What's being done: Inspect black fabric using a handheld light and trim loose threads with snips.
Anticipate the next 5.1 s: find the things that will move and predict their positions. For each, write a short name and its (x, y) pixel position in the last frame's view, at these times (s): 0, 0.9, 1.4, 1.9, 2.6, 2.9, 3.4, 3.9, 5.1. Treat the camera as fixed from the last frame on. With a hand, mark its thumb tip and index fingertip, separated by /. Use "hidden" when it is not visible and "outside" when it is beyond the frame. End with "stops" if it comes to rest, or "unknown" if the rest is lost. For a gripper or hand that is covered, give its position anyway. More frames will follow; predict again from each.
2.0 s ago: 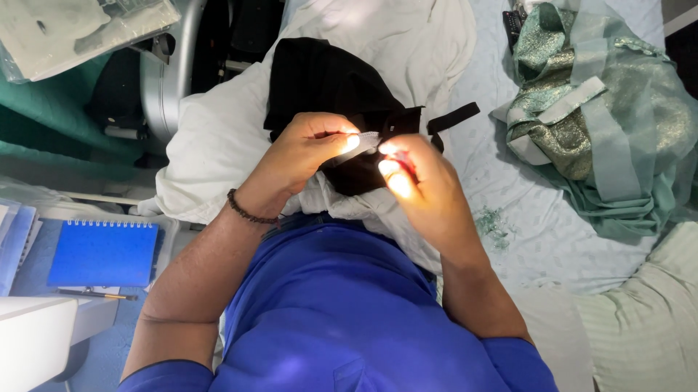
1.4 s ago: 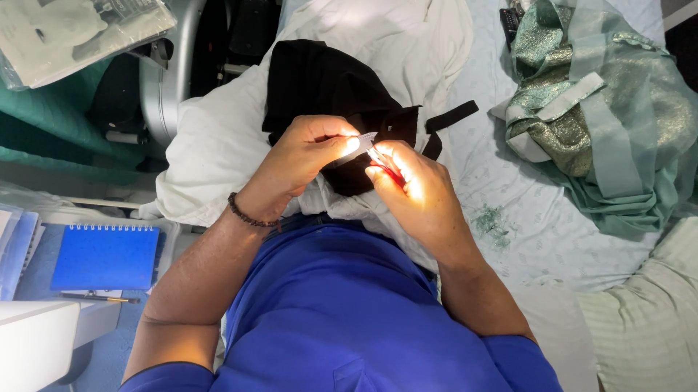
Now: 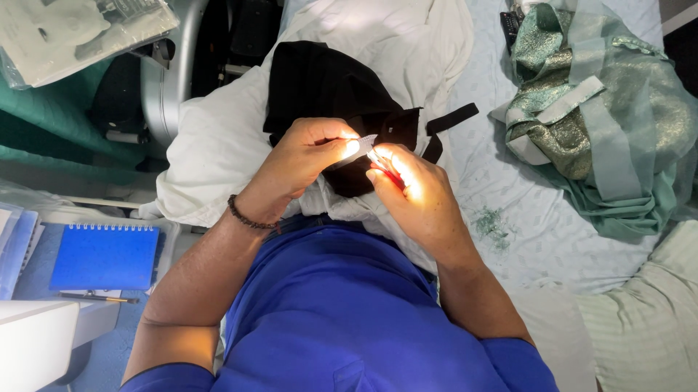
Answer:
right hand: (371, 171)/(378, 153) (373, 169)/(376, 155) (370, 168)/(375, 155) (371, 170)/(376, 156) (370, 168)/(376, 155) (370, 166)/(377, 153) (371, 172)/(373, 162) (369, 171)/(373, 158) (370, 172)/(380, 135)

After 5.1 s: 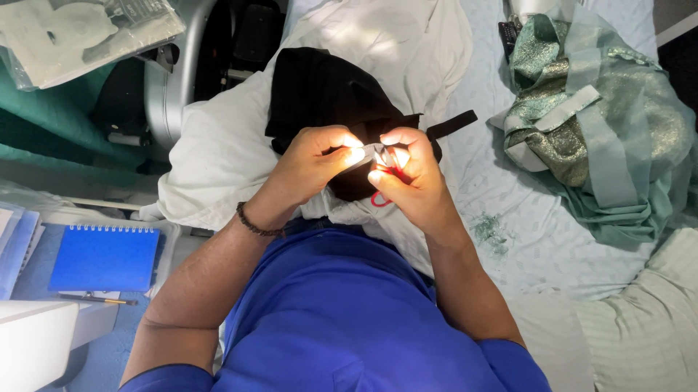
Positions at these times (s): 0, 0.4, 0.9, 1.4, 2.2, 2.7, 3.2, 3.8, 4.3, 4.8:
red thread snips: (387, 171) (388, 172) (391, 170) (400, 159) (394, 170) (392, 168) (392, 169) (405, 183) (410, 174) (462, 178)
left hand: (359, 154)/(357, 163) (354, 148)/(356, 155) (361, 146)/(359, 158) (362, 147)/(357, 156) (363, 145)/(367, 151) (369, 149)/(369, 157) (369, 150)/(367, 159) (373, 148)/(374, 147) (374, 151)/(374, 148) (376, 146)/(374, 137)
right hand: (372, 174)/(382, 138) (374, 174)/(385, 143) (368, 158)/(372, 148) (380, 155)/(387, 142) (375, 176)/(393, 135) (369, 170)/(380, 147) (373, 165)/(381, 151) (380, 167)/(390, 162) (389, 158)/(391, 165) (437, 168)/(432, 169)

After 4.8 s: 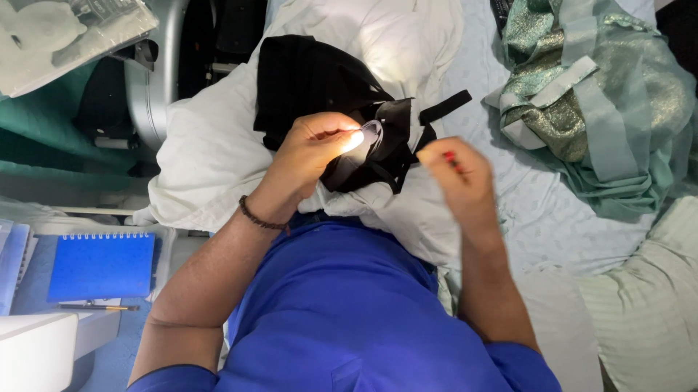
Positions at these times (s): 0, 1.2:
red thread snips: (452, 161) (404, 139)
left hand: (362, 135)/(360, 126) (334, 134)/(338, 131)
right hand: (426, 153)/(420, 154) (376, 133)/(372, 128)

